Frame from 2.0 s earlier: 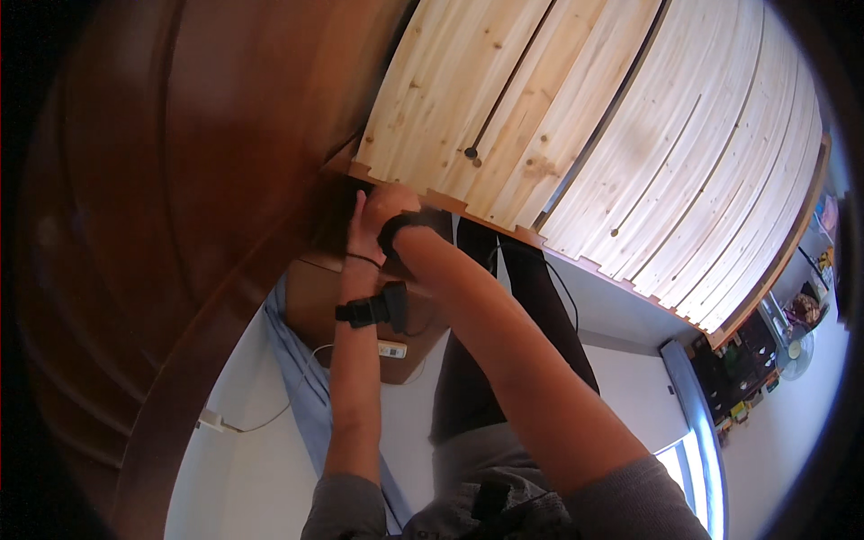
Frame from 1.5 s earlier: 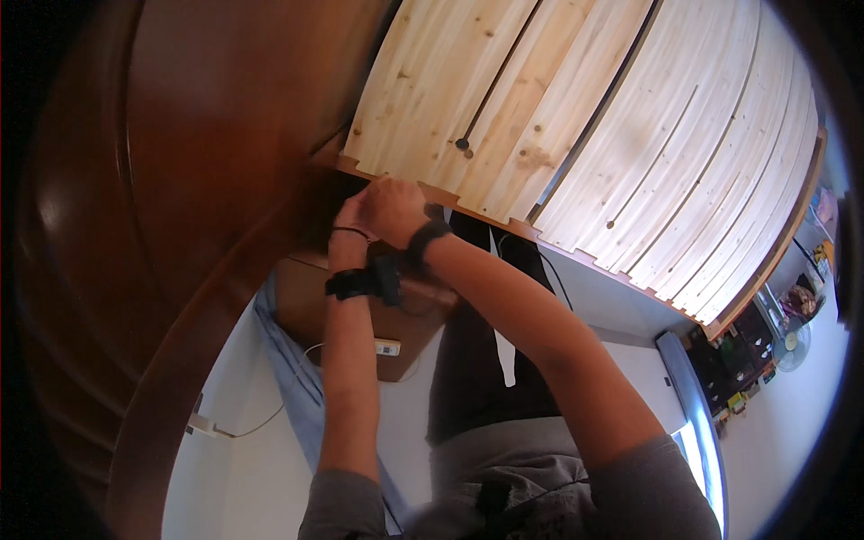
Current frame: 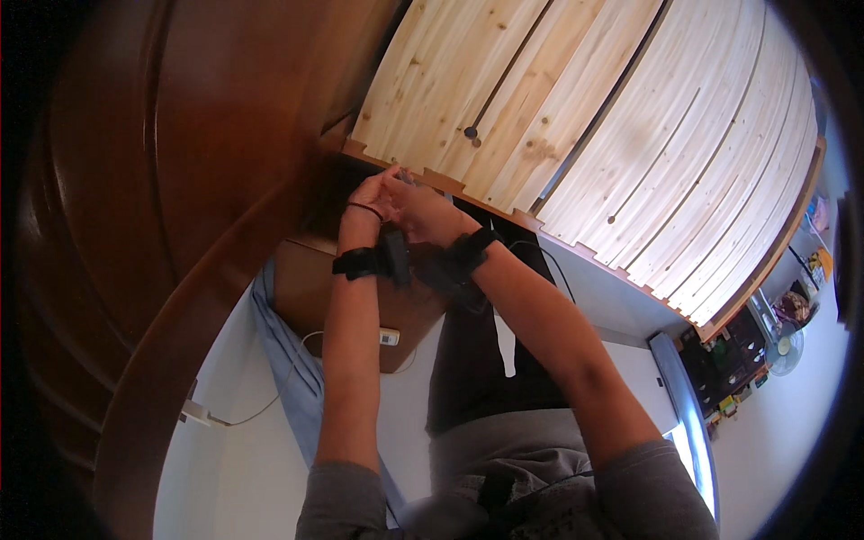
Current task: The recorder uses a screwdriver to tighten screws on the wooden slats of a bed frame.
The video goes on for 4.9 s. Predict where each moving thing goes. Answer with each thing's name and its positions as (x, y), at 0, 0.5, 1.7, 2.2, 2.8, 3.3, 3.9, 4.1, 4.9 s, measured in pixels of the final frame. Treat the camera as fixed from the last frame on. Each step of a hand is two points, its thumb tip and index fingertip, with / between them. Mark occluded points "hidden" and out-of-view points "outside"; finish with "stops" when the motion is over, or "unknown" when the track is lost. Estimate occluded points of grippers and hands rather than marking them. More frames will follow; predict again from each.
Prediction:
screwdriver: (404, 177) hidden hidden (407, 181) hidden hidden hidden (380, 178) hidden
left hand: (397, 161)/(403, 167) (378, 167)/(392, 171) (378, 168)/(392, 171) (395, 166)/(408, 174) (389, 163)/(409, 163) (368, 163)/(385, 167) (378, 163)/(392, 167) (375, 158)/(389, 167) (382, 164)/(394, 168)
right hand: (387, 186)/(390, 203) (379, 199)/(379, 192) (381, 203)/(386, 196) (393, 190)/(399, 193) (391, 160)/(386, 166) (373, 179)/(374, 178) (376, 202)/(380, 200) (376, 194)/(386, 192) (372, 178)/(377, 175)

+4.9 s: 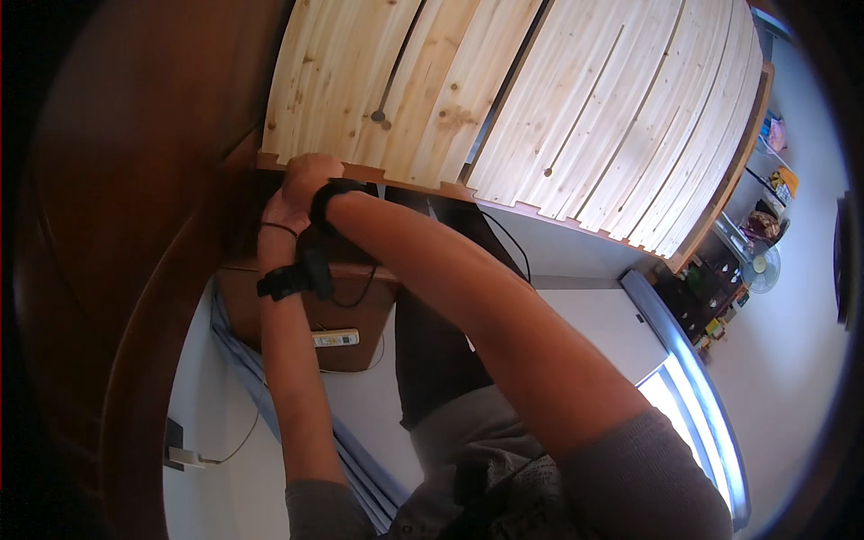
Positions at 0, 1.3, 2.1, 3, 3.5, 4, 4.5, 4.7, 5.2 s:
screwdriver: hidden hidden hidden (305, 191) (311, 172) (317, 175) (322, 177) (321, 172) (319, 159)
right hand: (294, 183)/(298, 179) (287, 197)/(291, 194) (301, 162)/(304, 174) (305, 206)/(312, 205) (310, 206)/(313, 199) (303, 200)/(302, 195) (319, 178)/(330, 206) (315, 171)/(325, 192) (329, 190)/(327, 186)

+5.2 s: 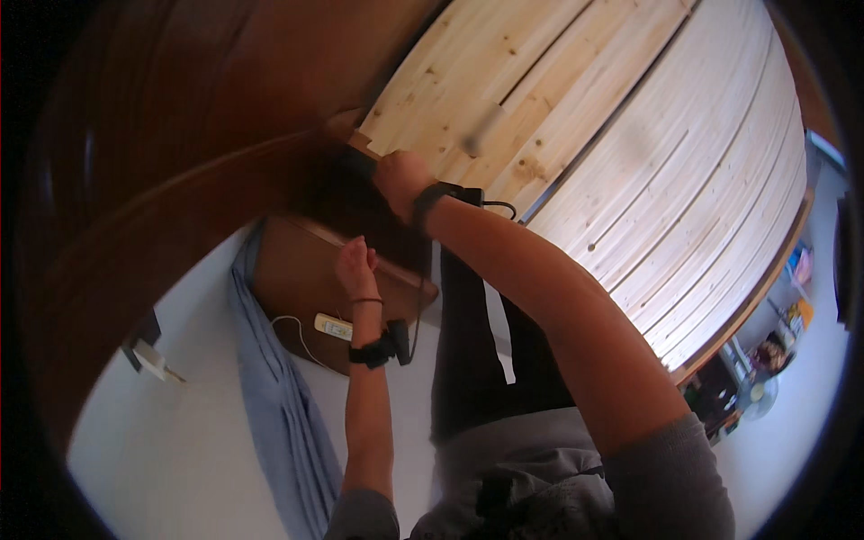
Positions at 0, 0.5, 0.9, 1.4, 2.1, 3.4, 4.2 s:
screwdriver: (399, 162) (400, 152) (398, 153) (396, 155) (397, 157) (401, 149) (407, 140)
left hand: (361, 238)/(364, 239) (428, 322)/(429, 318) (411, 332)/(403, 326) (370, 274)/(341, 280) stops
right hand: (399, 191)/(398, 188) (400, 140)/(405, 138) (408, 159)/(410, 152) (396, 166)/(402, 150) (425, 161)/(414, 157) (406, 160)/(406, 145) (420, 137)/(417, 129)

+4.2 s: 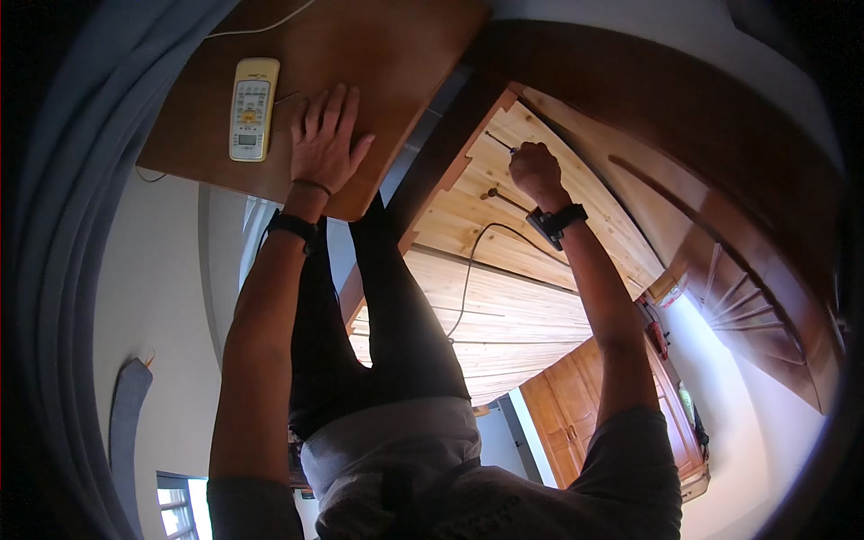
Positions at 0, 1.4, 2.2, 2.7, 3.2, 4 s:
right hand: (516, 165)/(521, 161) (510, 151)/(513, 161) (510, 158)/(510, 165) (510, 161)/(514, 154) (520, 143)/(519, 152) (511, 158)/(517, 162)

